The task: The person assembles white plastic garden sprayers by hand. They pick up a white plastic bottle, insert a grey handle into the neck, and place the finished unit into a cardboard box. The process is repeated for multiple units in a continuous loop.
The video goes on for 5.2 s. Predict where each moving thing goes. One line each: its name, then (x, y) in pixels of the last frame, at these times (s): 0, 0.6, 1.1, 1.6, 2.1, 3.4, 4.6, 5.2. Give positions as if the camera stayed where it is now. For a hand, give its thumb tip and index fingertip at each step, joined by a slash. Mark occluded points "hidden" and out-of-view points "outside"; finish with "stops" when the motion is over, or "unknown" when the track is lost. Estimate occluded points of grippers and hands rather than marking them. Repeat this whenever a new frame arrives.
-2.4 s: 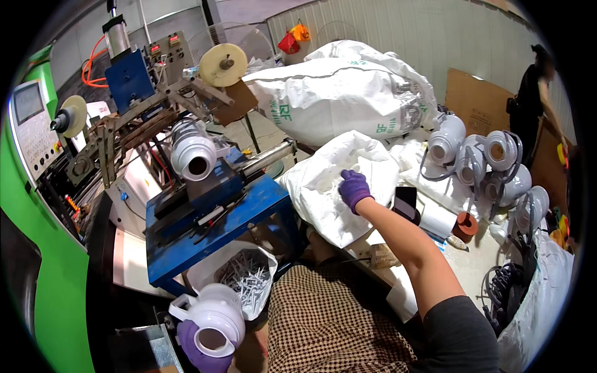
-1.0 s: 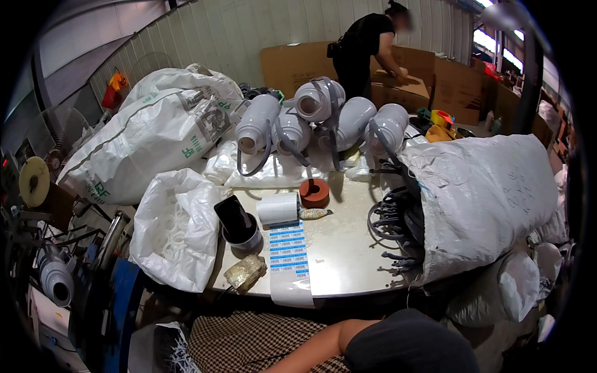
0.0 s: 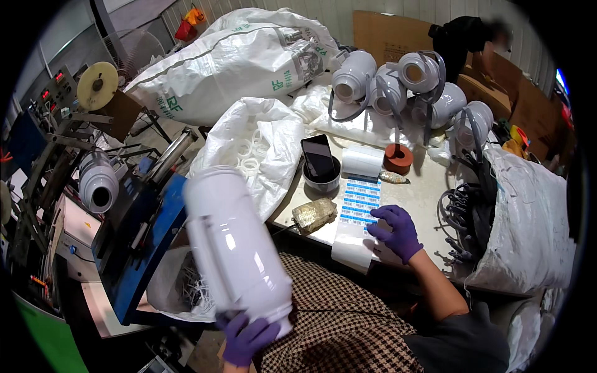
white plastic jug body: (237, 250) (256, 243) (253, 244) (246, 257) (177, 322) (93, 174) (71, 228) (71, 228)
white plastic jug body: (97, 182) (97, 182) (97, 182) (97, 182) (97, 182) (261, 305) (260, 296) (225, 275)
small blue and white sticker: hidden (344, 214) (254, 199) (251, 195) (168, 270) hidden hidden hidden
left hand: (268, 330)/(273, 330) (281, 317)/(296, 313) (285, 318)/(298, 312) (257, 329)/(234, 301) outside/(178, 365) (117, 195)/(112, 173) (226, 290)/(232, 273) (155, 240)/(173, 224)
right hand: (369, 230)/(372, 216) (350, 214)/(351, 211) (253, 195)/(261, 194) (250, 179)/(257, 176) (175, 238)/(178, 228) (271, 290)/(265, 267) (443, 228)/(447, 226) (463, 195)/(461, 188)

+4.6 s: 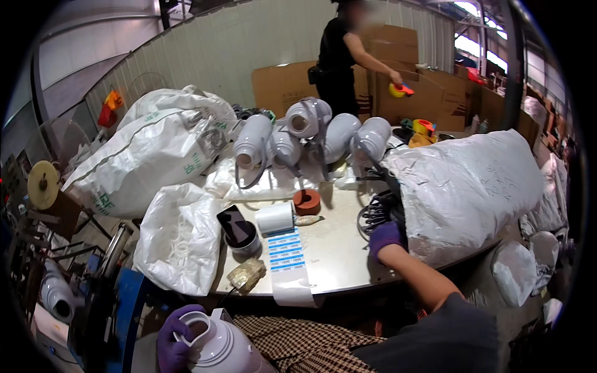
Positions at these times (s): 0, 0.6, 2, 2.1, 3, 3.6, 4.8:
white plastic jug body: (222, 347) (191, 341) (235, 349) (236, 348) (234, 356) (227, 363) (250, 333)
grey curved plastic handle: hidden (373, 177) (162, 256) (166, 256) (314, 307) (133, 308) (180, 235)
left hand: (189, 343)/(193, 333) (124, 316)/(134, 303) (143, 334)/(154, 311) (149, 333)/(161, 310) (204, 362)/(198, 359) (136, 335)/(165, 319) (175, 311)/(184, 301)
right hand: (377, 242)/(381, 238) (376, 208)/(373, 203) (181, 275)/(172, 298) (186, 269)/(178, 296) (178, 316)/(149, 317) (170, 296)/(152, 292) (210, 279)/(196, 280)

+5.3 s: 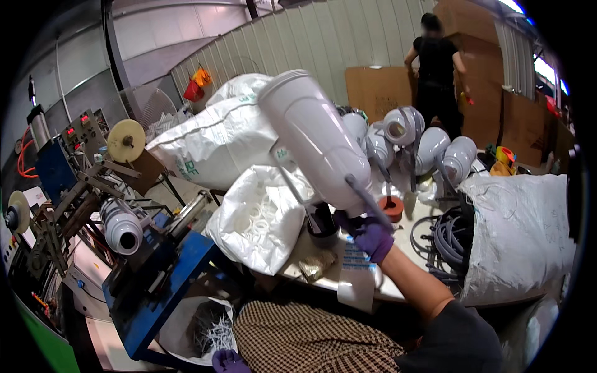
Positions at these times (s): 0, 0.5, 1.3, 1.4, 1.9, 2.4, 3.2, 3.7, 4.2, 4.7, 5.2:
grey curved plastic handle: (375, 209) (308, 177) stops
left hand: (217, 356)/(218, 350) (250, 351)/(248, 348) (255, 349)/(257, 345) (242, 367)/(239, 361) unknown
right hand: (361, 197)/(351, 179) (233, 216)/(228, 199) (302, 320)/(296, 325) (306, 314)/(301, 319) (308, 313)/(299, 317) (302, 322)/(299, 327) (297, 330)/(294, 335) (300, 328)/(296, 333) (302, 322)/(297, 328) (299, 323)/(293, 327) outside

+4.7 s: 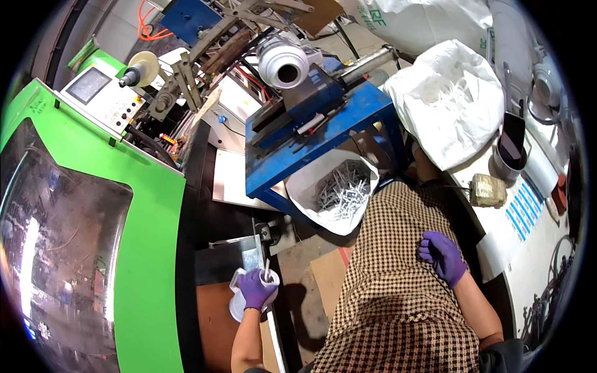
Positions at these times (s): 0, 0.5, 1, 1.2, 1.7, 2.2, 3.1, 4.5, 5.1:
white plastic jug body: (252, 294) (340, 257) (337, 248) (339, 243) (323, 203) (317, 212) (376, 229) (330, 281) (331, 272)
thin white plastic sprue: (268, 270) (346, 260) (391, 245) (408, 242) hidden hidden hidden hidden hidden
left hand: (276, 283)/(264, 274) (359, 271)/(342, 248) (379, 268)/(368, 242) (387, 262)/(386, 239) (355, 213)/(342, 198) (326, 231)/(295, 215) (377, 284)/(399, 294) (340, 288)/(315, 267) (348, 277)/(322, 256)
right hand: (434, 237)/(426, 236) (356, 298)/(341, 277) (377, 282)/(371, 260) (393, 273)/(393, 256) (343, 249)/(342, 215) (457, 257)/(459, 245) (462, 189)/(463, 189) (444, 116)/(447, 114) (390, 202)/(399, 198)

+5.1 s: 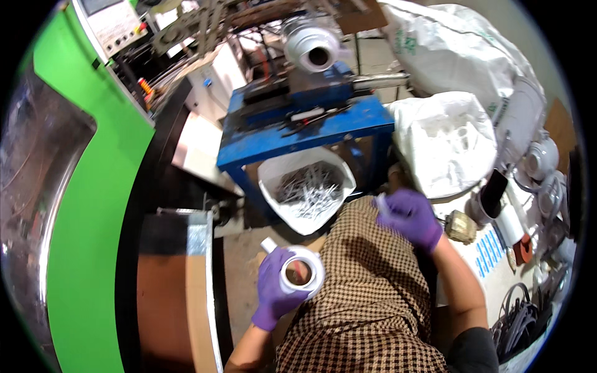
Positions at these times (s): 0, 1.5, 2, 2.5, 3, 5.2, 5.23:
white plastic jug body: (312, 46) (312, 46) (312, 46) (312, 46) (312, 46) (394, 230) (387, 221)
white plastic jug body: (300, 272) (312, 257) (349, 239) (361, 242) (297, 230) (265, 59) (265, 59)
small blue and white sticker: hidden (267, 234) (353, 195) (367, 197) (311, 186) hidden hidden
left hand: (316, 280)/(296, 253) (360, 293)/(378, 273) (359, 318)/(385, 325) (352, 322)/(371, 323) (275, 290)/(247, 263) (373, 170)/(370, 155) (363, 152)/(360, 143)
right hand: (379, 214)/(387, 212) (362, 310)/(351, 299) (359, 191)/(363, 161) (357, 185)/(374, 181) (338, 161)/(342, 137) (500, 273)/(502, 268) (505, 283)/(507, 280)

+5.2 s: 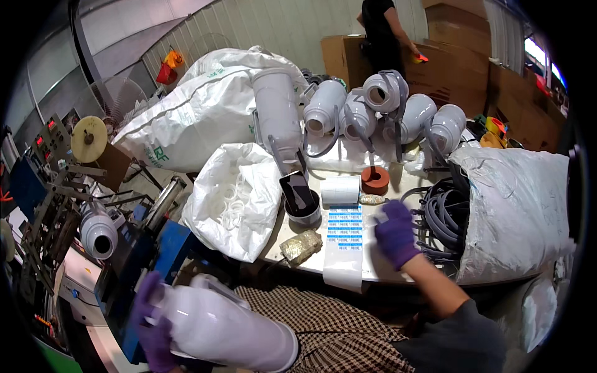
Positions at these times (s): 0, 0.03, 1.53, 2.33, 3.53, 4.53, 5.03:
white plastic jug body: (224, 328) (219, 324) (239, 344) (224, 364) (233, 355) (246, 342) (258, 340)
grey curved plastic handle: hidden hidden (151, 259) (162, 245) outside (152, 266) (143, 265)
left hand: (167, 314)/(164, 300) (154, 307)/(155, 296) (159, 311)/(164, 308) (171, 339)/(173, 330) (163, 304)/(183, 302) (150, 310)/(170, 285) (171, 299)/(185, 277)
right hand: (377, 223)/(375, 218) (392, 219)/(391, 215) (202, 244)/(192, 253) (183, 303)/(165, 290) (222, 343)/(209, 335) (218, 298)/(203, 296) (198, 292)/(181, 288)

